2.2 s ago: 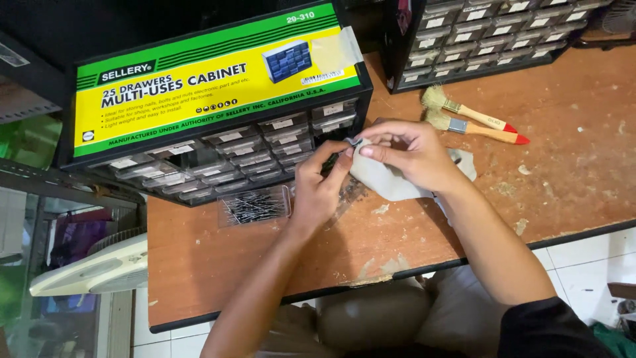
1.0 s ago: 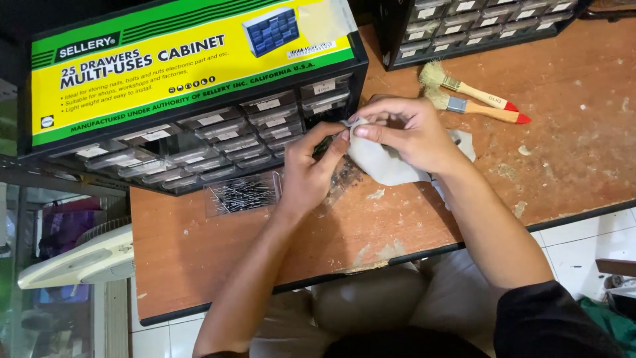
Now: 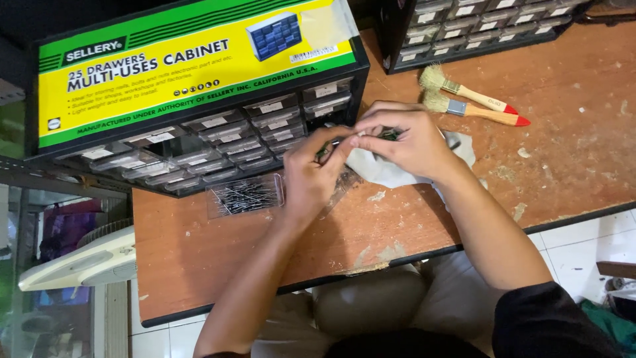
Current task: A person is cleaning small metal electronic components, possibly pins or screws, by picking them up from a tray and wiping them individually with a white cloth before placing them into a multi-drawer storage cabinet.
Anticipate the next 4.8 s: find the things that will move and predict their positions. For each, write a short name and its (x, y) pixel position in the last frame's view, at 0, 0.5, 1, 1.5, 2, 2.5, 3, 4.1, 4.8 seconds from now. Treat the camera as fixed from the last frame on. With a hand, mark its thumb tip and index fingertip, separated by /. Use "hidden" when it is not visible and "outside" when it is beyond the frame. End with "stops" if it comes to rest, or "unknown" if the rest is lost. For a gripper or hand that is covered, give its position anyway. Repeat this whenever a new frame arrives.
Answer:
white wiping cloth: (381, 167) (384, 164) (390, 143) (389, 165) (388, 165) (389, 167) (395, 161) (418, 153) (392, 157)
small green electronic components with metal leads: (350, 135) (345, 137) (341, 138) (341, 142) (309, 144) (335, 146) (339, 146) (347, 142) (357, 134)
left hand: (357, 142)/(355, 134) (355, 139)/(352, 127) (348, 140)/(344, 135) (353, 141)/(346, 138) (330, 125)/(331, 118) (363, 142)/(364, 147) (358, 138)/(366, 141) (346, 152)/(369, 135) (358, 144)/(368, 135)
right hand: (351, 144)/(351, 134) (358, 138)/(359, 128) (388, 102)/(386, 93) (358, 142)/(350, 132) (361, 149)/(356, 130) (361, 154)/(350, 128) (369, 139)/(363, 120) (414, 109)/(399, 100) (376, 109)/(372, 102)

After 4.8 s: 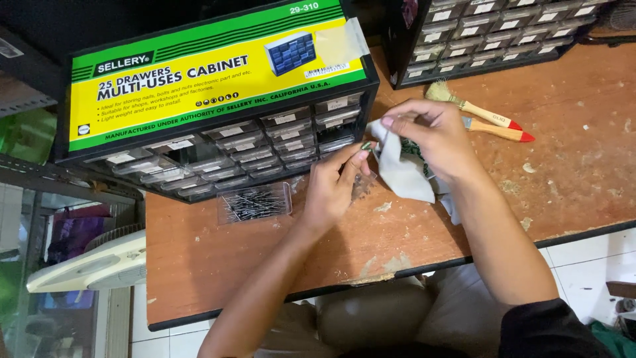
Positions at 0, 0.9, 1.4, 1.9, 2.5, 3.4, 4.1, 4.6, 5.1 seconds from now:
left hand: (366, 156)/(376, 147) (356, 147)/(373, 148) (366, 149)/(370, 152) (361, 148)/(366, 147) (361, 146)/(366, 147) (358, 152)/(363, 154) (361, 148)/(367, 154) (360, 147)/(367, 153) (365, 151)/(370, 158)
right hand: (384, 123)/(381, 117) (385, 154)/(378, 137) (380, 154)/(371, 143) (380, 150)/(374, 136) (378, 151)/(370, 135) (370, 154)/(367, 139) stops

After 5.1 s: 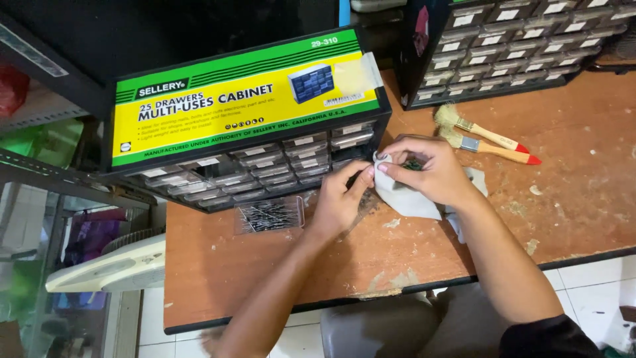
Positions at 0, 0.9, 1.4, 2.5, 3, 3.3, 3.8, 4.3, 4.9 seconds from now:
left hand: (375, 170)/(379, 177) (372, 169)/(377, 170) (372, 168)/(374, 166) stops
right hand: (381, 170)/(380, 159) (388, 157)/(385, 150) (379, 166)/(376, 156) (382, 166)/(377, 156) (384, 166)/(375, 158) (384, 165)/(375, 158) (383, 164)/(375, 156) (382, 165)/(374, 155) (377, 170)/(371, 166)

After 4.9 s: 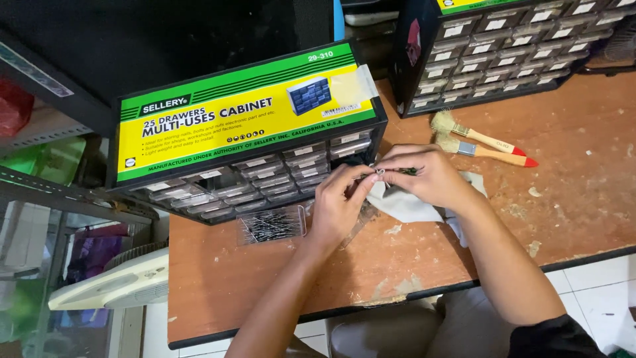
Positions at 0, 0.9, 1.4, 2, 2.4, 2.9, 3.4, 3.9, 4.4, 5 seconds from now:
white wiping cloth: (399, 204) (405, 204) (425, 185) (427, 206) (436, 195) (404, 195) (402, 201) (404, 201) (406, 204) (404, 193)
small green electronic components with metal leads: (370, 175) (370, 177) (377, 177) (384, 181) (368, 176) (372, 179) (369, 176) (365, 179) (379, 184) (365, 173)
left hand: (375, 177)/(373, 172) (374, 181)/(372, 171) (381, 183)/(378, 175) (387, 187)/(386, 179) (367, 180)/(375, 173) (367, 178)/(365, 160) (362, 174)/(367, 170) (376, 179)/(372, 168) (382, 185)/(383, 181) (365, 180)/(365, 177)
right hand: (377, 177)/(371, 173) (385, 179)/(378, 171) (439, 142)/(432, 143) (395, 178)/(386, 178) (422, 155)/(417, 144) (384, 163)/(396, 148) (379, 174)/(391, 151) (378, 174)/(390, 152) (391, 164)/(380, 155) (396, 168)/(378, 162)

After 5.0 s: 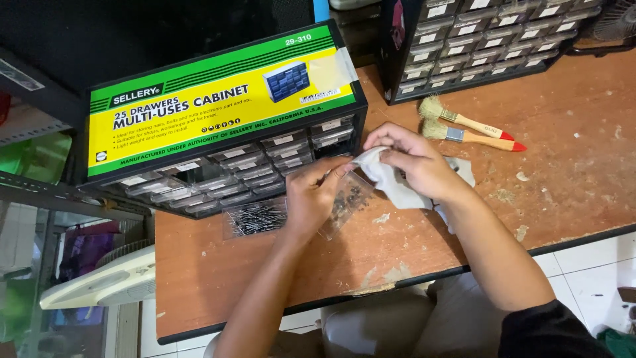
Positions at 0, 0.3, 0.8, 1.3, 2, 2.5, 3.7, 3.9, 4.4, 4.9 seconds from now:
white wiping cloth: (390, 181) (385, 173) (377, 188) (377, 184) (383, 189) (385, 192) (382, 191) (382, 191) (385, 184) (388, 193)
small green electronic components with metal leads: (351, 162) (349, 164) (343, 167) (334, 171) (342, 171) (337, 175) (342, 168) (343, 167) (345, 169) (355, 161)
left hand: (350, 169)/(350, 165) (353, 168)/(353, 165) (350, 164)/(357, 153) (347, 167)/(343, 155) (355, 166)/(345, 160) (348, 171)/(347, 165) (356, 164)/(352, 155) stops
right hand: (381, 156)/(364, 150) (361, 178)/(360, 167) (366, 168)/(360, 156) (370, 157)/(364, 154) (367, 173)/(362, 163) (361, 165)/(356, 160) (359, 165)/(357, 159) (361, 159)/(358, 155) (375, 150)/(371, 145) (368, 164)/(363, 164)

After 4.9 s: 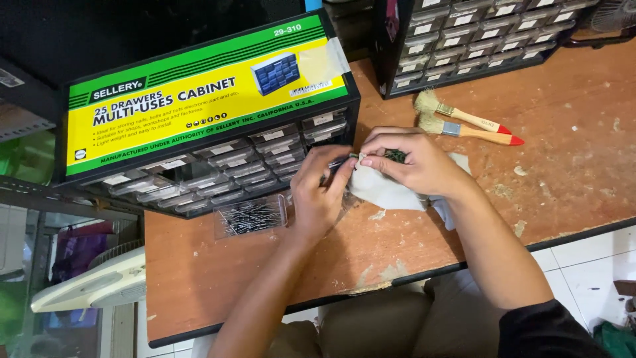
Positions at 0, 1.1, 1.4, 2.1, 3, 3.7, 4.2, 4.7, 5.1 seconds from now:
white wiping cloth: (383, 189) (391, 198) (460, 168) (417, 191) (383, 202) (380, 201) (393, 200) (384, 202) (376, 211)
small green electronic components with metal leads: (349, 157) (379, 166) (370, 160) hidden (361, 187) (363, 198) (362, 198) (362, 192) (360, 189)
left hand: (352, 160)/(349, 150) (382, 175)/(381, 164) (373, 168)/(375, 160) (358, 175)/(369, 144) (369, 195)/(365, 183) (364, 209)/(365, 198) (353, 198)/(356, 187) (361, 196)/(351, 160) (366, 199)/(367, 171)
right hand: (362, 160)/(357, 160) (394, 168)/(387, 162) (495, 122)/(492, 122) (414, 156)/(411, 151) (372, 204)/(383, 172) (368, 207)/(369, 195) (398, 177)/(392, 179) (402, 173)/(389, 170) (376, 187)/(373, 179)

